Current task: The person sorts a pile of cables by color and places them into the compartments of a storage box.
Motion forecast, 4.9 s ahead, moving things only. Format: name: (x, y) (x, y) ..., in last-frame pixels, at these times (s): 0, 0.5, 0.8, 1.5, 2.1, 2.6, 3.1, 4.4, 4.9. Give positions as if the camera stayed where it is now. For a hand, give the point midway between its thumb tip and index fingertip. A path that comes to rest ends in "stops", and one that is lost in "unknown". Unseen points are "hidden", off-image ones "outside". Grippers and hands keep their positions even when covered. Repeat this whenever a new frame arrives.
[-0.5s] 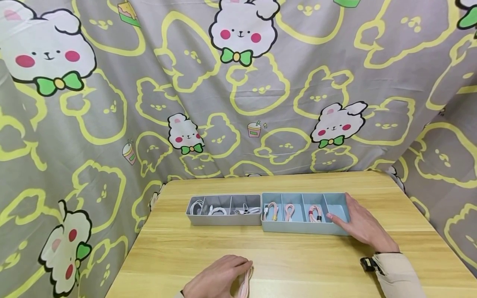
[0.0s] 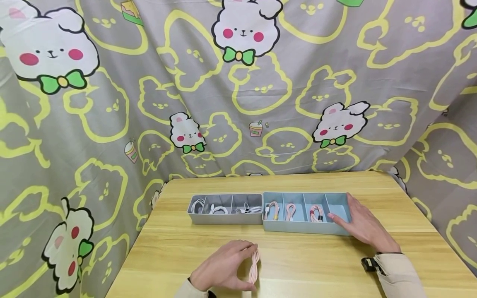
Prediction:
coiled pink cable: (254, 267) (264, 252) (266, 244) (276, 228) (284, 217) (292, 209) (303, 202) (332, 198) (339, 201)
left hand: (258, 269) (268, 253) (270, 244) (280, 231) (288, 219) (297, 211) (306, 202) (337, 198) (344, 201)

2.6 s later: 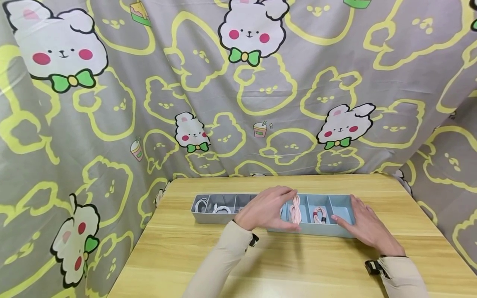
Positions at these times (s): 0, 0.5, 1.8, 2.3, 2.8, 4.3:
coiled pink cable: (296, 209) (307, 202) (336, 199) (343, 203) (344, 206) (347, 214)
left hand: (300, 211) (310, 203) (341, 200) (348, 203) stops

